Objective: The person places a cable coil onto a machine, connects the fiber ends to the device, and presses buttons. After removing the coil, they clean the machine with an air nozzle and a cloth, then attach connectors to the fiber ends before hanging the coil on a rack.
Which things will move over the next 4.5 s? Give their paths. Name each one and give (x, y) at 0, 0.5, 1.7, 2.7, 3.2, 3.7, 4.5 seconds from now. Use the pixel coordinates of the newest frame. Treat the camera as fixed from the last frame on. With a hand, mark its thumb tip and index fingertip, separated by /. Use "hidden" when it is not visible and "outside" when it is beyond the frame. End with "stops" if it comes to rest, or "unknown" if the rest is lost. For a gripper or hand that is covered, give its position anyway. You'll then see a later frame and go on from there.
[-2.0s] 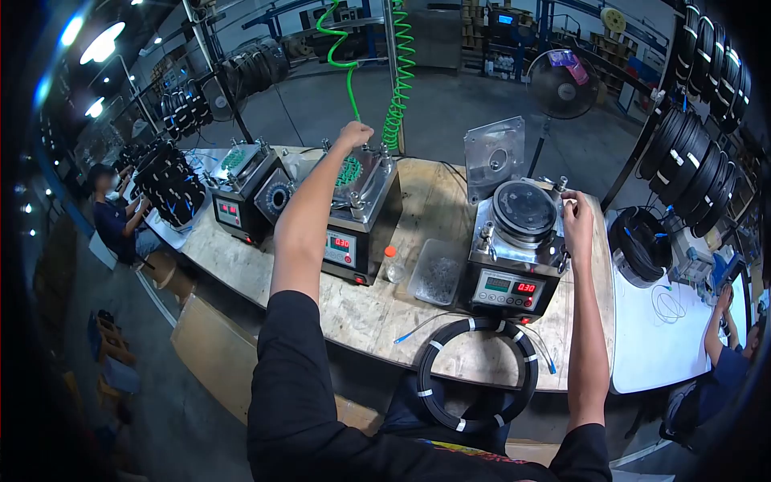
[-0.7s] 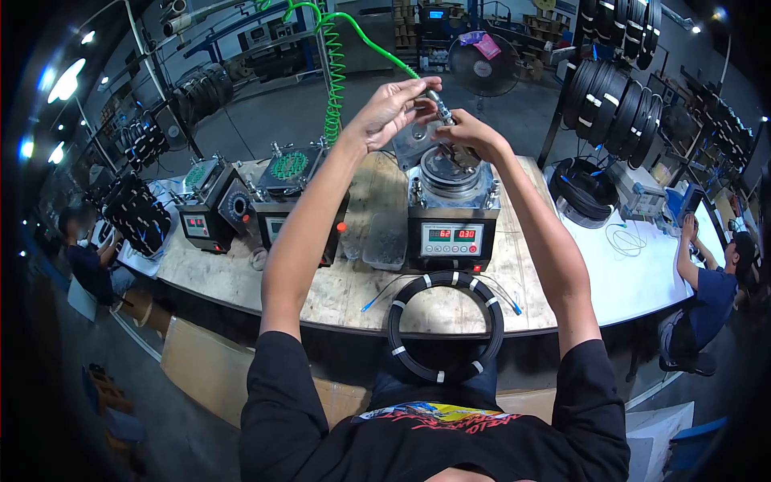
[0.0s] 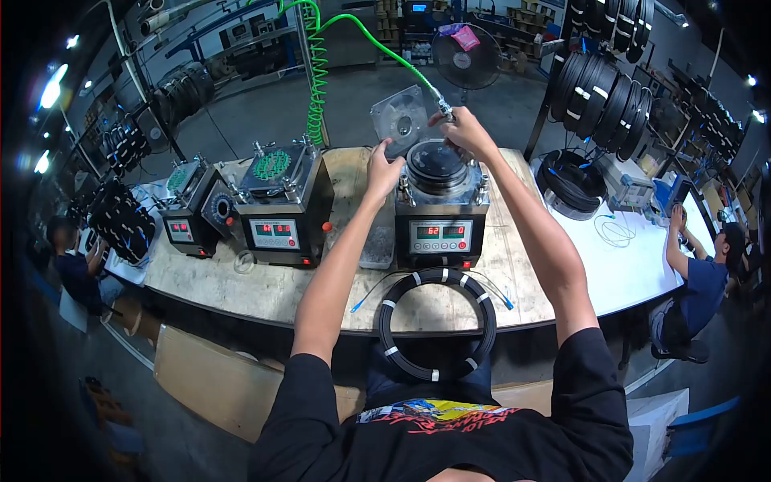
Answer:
metal air nozzle on green hose: (451, 120) (439, 113) (482, 123) (465, 114) (465, 114) (439, 128) (337, 116)
left hand: (401, 159)/(389, 140) (404, 165)/(388, 140) (453, 161)/(458, 151) (427, 156)/(436, 141) (431, 177)/(447, 163) (405, 125)/(418, 118) (329, 84)/(332, 89)
right hand: (443, 129)/(432, 128) (434, 117)/(425, 111) (475, 126)/(463, 118) (455, 120)/(450, 106) (454, 119)/(455, 113) (430, 139)/(438, 144) (451, 142)/(451, 131)

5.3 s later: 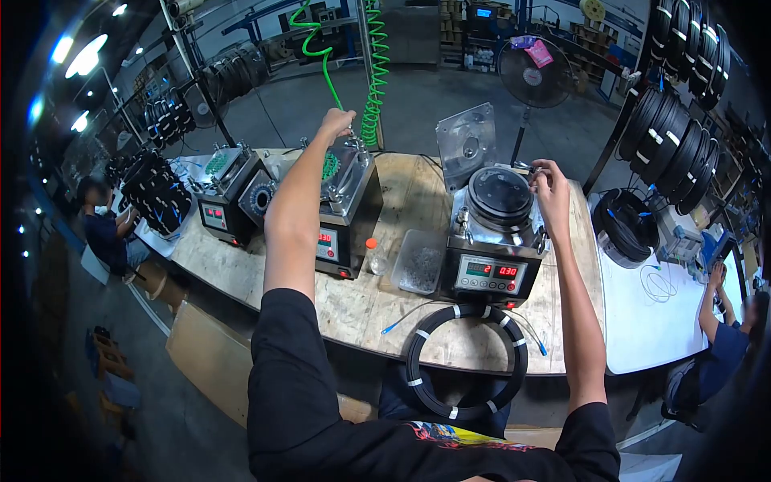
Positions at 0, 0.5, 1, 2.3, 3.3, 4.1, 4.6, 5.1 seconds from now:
clear bottle with orange cap: (375, 258) (375, 258) (375, 253) (528, 183) (531, 176) (532, 162) (470, 159) (381, 251)
left hand: (355, 114)/(352, 122) (356, 144)/(354, 132) (380, 252)/(367, 223) (462, 176)/(454, 148) (459, 190)/(444, 151) (501, 179)/(488, 156) (478, 161)/(451, 143) (391, 251)/(368, 229)
right hand: (541, 173)/(534, 165) (540, 174)/(533, 166) (539, 175)/(532, 166) (548, 182)/(538, 168) (528, 180)/(530, 179) (522, 179)/(538, 161) (531, 179)/(534, 157) (536, 175)/(532, 164)

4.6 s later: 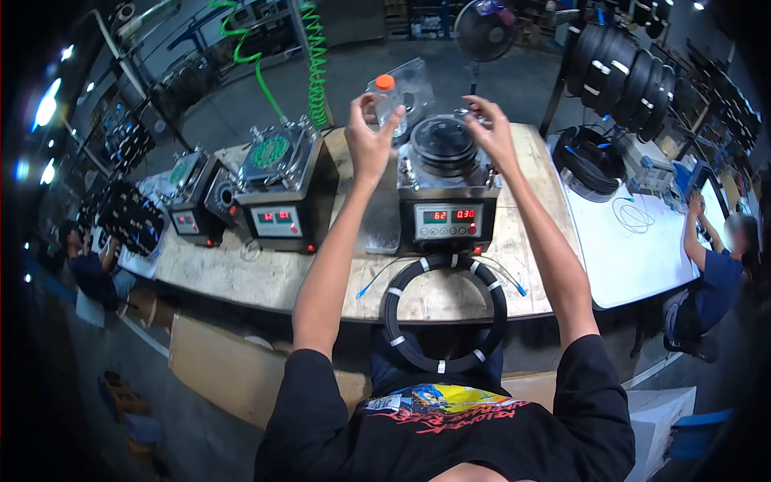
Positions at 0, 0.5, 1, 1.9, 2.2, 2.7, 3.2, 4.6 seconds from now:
clear bottle with orange cap: (389, 105) (340, 218) (344, 230) stops
square metal fixture plate with blue ring: (407, 96) (407, 96) (407, 96) (446, 108) (447, 114) (445, 133) (446, 139) (446, 139)
left hand: (403, 108)/(377, 98) (351, 217)/(326, 200) (386, 148)/(364, 128) (417, 134)/(426, 85) (431, 150)/(417, 92) (414, 136)/(403, 119) (411, 144)/(405, 134) (427, 121)/(422, 110)
right hand: (466, 118)/(466, 98) (471, 115)/(467, 105) (473, 116)/(467, 105) (471, 104)/(474, 103) (477, 110)/(478, 97) (476, 129)/(482, 115) (476, 136)/(480, 126) (472, 121)/(467, 111)

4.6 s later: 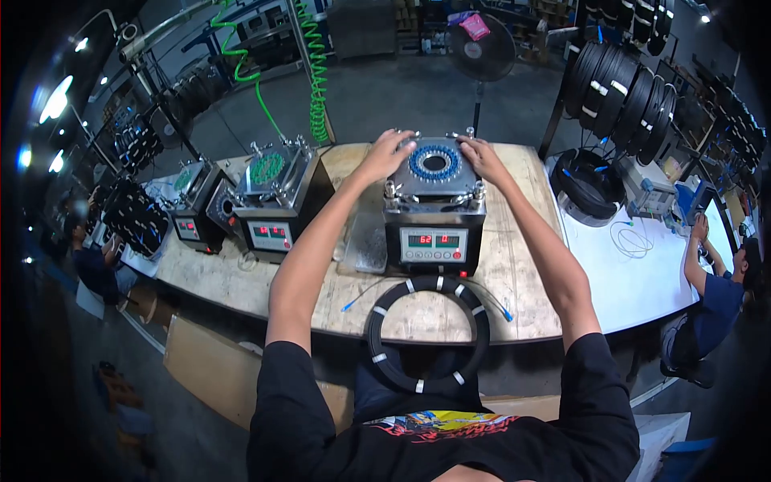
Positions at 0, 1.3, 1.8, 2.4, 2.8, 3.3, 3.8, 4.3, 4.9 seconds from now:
black cable coil with blue connectors: (428, 334) (420, 341) (416, 339) (408, 342) (410, 341) (411, 339) stops
left hand: (414, 146)/(411, 135) (402, 270)/(402, 262) (429, 274)/(430, 255) (363, 258)/(366, 255) (366, 252)/(371, 249) (370, 251)/(369, 247) (406, 250)/(407, 245) (411, 256)/(416, 250) (412, 257)/(417, 250)
right hand: (461, 145)/(458, 135) (449, 271)/(450, 263) (435, 270)/(429, 270) (431, 268)/(424, 271) (435, 271)/(430, 271) (432, 274)/(427, 274) (425, 273)/(421, 268) (422, 270)/(418, 263) (422, 271)/(420, 262)

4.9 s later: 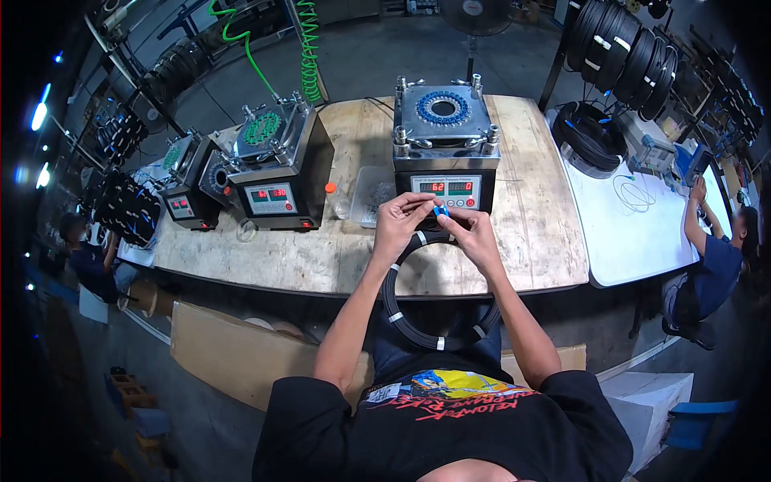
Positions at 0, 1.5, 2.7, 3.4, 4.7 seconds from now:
left hand: (430, 203)/(434, 196) (381, 212)/(384, 204) (425, 198)/(429, 190) (437, 206)/(440, 200) (436, 211)/(440, 204)

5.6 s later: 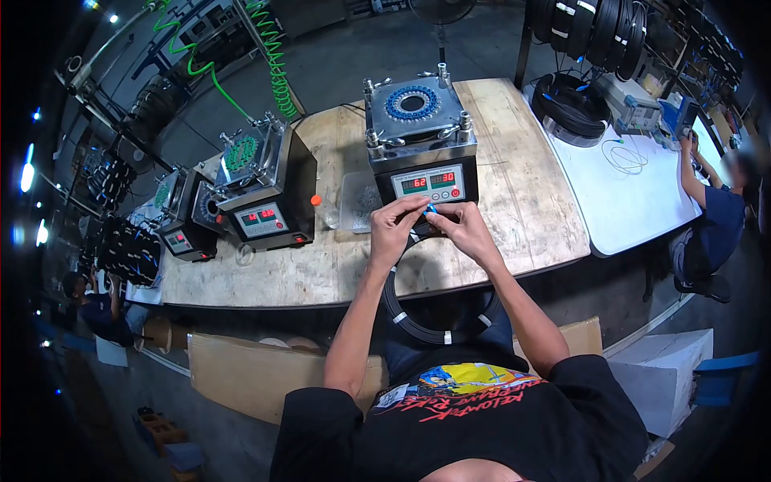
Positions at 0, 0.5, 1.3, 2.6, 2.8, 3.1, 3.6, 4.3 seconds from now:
black cable coil with blue connectors: (441, 286) (441, 285) (442, 282) (443, 282) (445, 282) (445, 282) (456, 296) (560, 223)
left hand: (422, 209)/(427, 199) (414, 208)/(422, 198) (388, 230)/(388, 226) (400, 272)/(389, 244) (402, 274)/(388, 245) (398, 271)/(385, 248) (408, 291)/(404, 252) (504, 236)/(516, 179)
right hand: (430, 216)/(426, 210) (432, 216)/(428, 211) (491, 238)/(478, 220) (481, 255)/(474, 229) (476, 254)/(483, 227) (476, 252)/(488, 237) (508, 269)/(510, 243) (600, 225)/(607, 185)

